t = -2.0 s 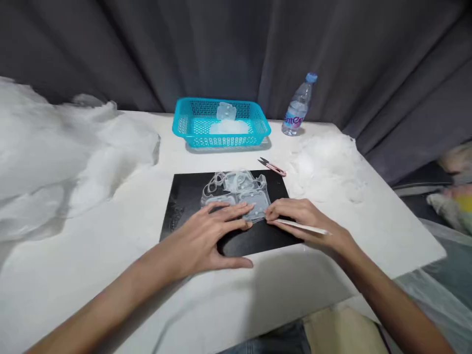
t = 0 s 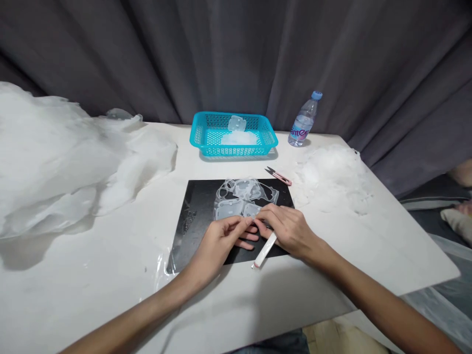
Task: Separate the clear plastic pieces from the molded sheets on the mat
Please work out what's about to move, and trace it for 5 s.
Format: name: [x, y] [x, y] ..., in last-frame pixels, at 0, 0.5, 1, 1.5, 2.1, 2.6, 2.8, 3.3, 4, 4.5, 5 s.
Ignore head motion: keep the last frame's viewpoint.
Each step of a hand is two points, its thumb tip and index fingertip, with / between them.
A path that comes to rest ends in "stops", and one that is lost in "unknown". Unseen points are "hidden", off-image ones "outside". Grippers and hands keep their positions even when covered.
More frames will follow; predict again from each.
white flat craft knife: [267, 248] [278, 208] [281, 245] [279, 259] [282, 235] [280, 222] [286, 229] [265, 210] [268, 204] [259, 210] [273, 204]
clear plastic square piece: [252, 210] [266, 204] [247, 209] [254, 216] [255, 214] [252, 226] [251, 227] [250, 239] [253, 239] [255, 233] [243, 227]
clear plastic square piece: [229, 209] [239, 208] hidden hidden hidden hidden hidden hidden hidden hidden hidden
left hand: [259, 219]/[259, 230] [259, 229]/[254, 237] [249, 203]/[246, 228] [253, 212]/[261, 220] [256, 217]/[258, 212] [264, 226]/[263, 221] [262, 230]/[259, 225] [257, 226]/[255, 239] [259, 230]/[252, 242] [257, 243]/[266, 246] [250, 214]/[243, 218]
right hand: [259, 220]/[258, 223] [277, 197]/[276, 200] [271, 215]/[267, 214] [264, 232]/[259, 222] [261, 223]/[268, 228] [271, 216]/[265, 219] [277, 233]/[273, 224] [247, 217]/[254, 223] [254, 208]/[260, 217] [257, 217]/[255, 209] [257, 212]/[260, 215]

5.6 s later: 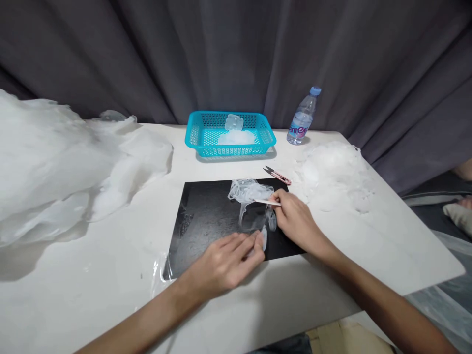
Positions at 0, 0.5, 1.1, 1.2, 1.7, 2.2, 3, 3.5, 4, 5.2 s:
white flat craft knife: [268, 203] [283, 194] [264, 217] [263, 216] [267, 212] [261, 233] [297, 236] [281, 249] [277, 250] [283, 248]
clear plastic square piece: [262, 239] [246, 229] [202, 145] [201, 125] [207, 136] stops
clear plastic square piece: hidden hidden hidden hidden [260, 190] [242, 209] [239, 223] stops
stringy clear plastic sheet remnant: [253, 195] [257, 195] [249, 192] [249, 192] [244, 191] [234, 187] [237, 193] stops
left hand: [252, 249]/[256, 256] [246, 217]/[241, 223] [198, 124]/[194, 134] [194, 106]/[191, 115] [241, 201]/[236, 190] [210, 186]/[211, 179] [231, 276]/[245, 247] [233, 286]/[245, 251] [234, 292]/[239, 256] [234, 285]/[241, 251]
right hand: [279, 205]/[271, 205] [280, 194]/[279, 190] [275, 206]/[267, 209] [276, 205]/[268, 209] [279, 205]/[271, 207] [267, 212]/[256, 217] [260, 229]/[249, 234] [250, 243]/[249, 245] [248, 246]/[246, 249] [256, 242]/[255, 249]

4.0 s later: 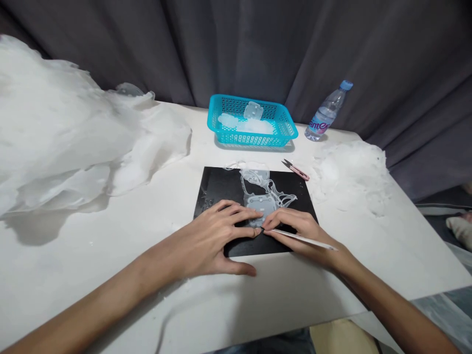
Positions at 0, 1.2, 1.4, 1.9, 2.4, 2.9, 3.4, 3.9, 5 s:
white flat craft knife: [301, 239] [307, 237] [323, 232] [294, 244] [272, 249] [273, 236] [284, 236] [298, 207] [293, 219]
clear plastic square piece: [260, 209] [260, 209] [260, 209] [260, 209] [260, 209] [260, 203] [265, 214] [275, 188] [252, 205]
left hand: [256, 274]/[258, 241] [255, 268]/[261, 237] [254, 267]/[261, 237] [254, 261]/[262, 234] [254, 221]/[236, 232] [263, 213]/[259, 221] [261, 218]/[259, 226] [257, 215]/[242, 224] [256, 201]/[263, 201]
right hand: [271, 232]/[269, 235] [279, 229]/[277, 235] [288, 228]/[288, 233] [277, 220]/[270, 218] [266, 223]/[267, 225] [268, 209]/[266, 212] [266, 221]/[262, 222] [292, 187]/[290, 192] [269, 213]/[269, 213]

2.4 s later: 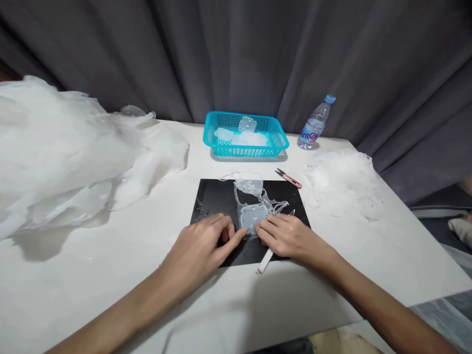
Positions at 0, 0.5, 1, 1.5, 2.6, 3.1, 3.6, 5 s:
white flat craft knife: [267, 258] [266, 244] [277, 244] [289, 215] [285, 228] [279, 227] [284, 203] [257, 197]
clear plastic square piece: [254, 217] [254, 213] [259, 223] [268, 197] [246, 214] [253, 234] [246, 232] [233, 220]
left hand: [247, 231]/[232, 242] [256, 223]/[253, 231] [254, 228]/[253, 235] [251, 224]/[237, 234] [248, 211]/[256, 211] [268, 235]/[263, 240] [245, 234]/[246, 234] [241, 214]/[235, 212]
right hand: [261, 232]/[262, 234] [261, 218]/[260, 221] [259, 230]/[255, 231] [283, 196]/[281, 201] [262, 222]/[262, 222] [271, 215]/[269, 217] [271, 203]/[269, 205] [244, 209]/[247, 213]

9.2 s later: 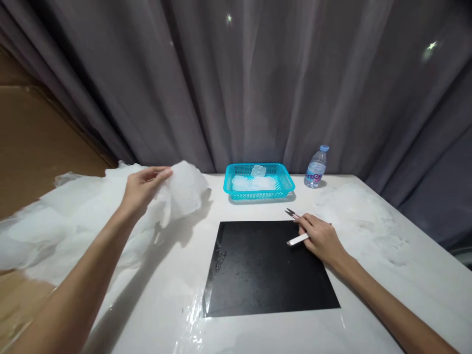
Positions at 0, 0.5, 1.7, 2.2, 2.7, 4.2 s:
white flat craft knife: [299, 239] [275, 259] [294, 186] [331, 197] [308, 201] [264, 204]
full molded clear plastic sheet: [181, 192] [216, 212] [257, 201] [276, 211] [272, 260] [272, 262]
left hand: [171, 171]/[169, 171] [218, 180]/[218, 177] [260, 195]/[256, 182] [250, 189]/[258, 210] unknown
right hand: [305, 226]/[295, 223] [262, 241]/[268, 209] [289, 187]/[286, 176] [296, 192]/[287, 203] [301, 207]/[308, 213] [268, 201]/[265, 204]

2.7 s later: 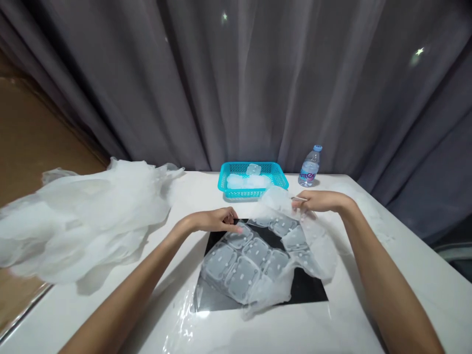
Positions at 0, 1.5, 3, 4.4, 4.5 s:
white flat craft knife: [299, 199] [258, 201] [283, 245] [283, 269] [287, 274]
full molded clear plastic sheet: [264, 256] [264, 258] [256, 259] [252, 262] [253, 263]
right hand: [293, 204]/[300, 210] [261, 199]/[258, 201] [283, 248]/[280, 246] [279, 264]/[279, 265] [277, 268]/[276, 270]

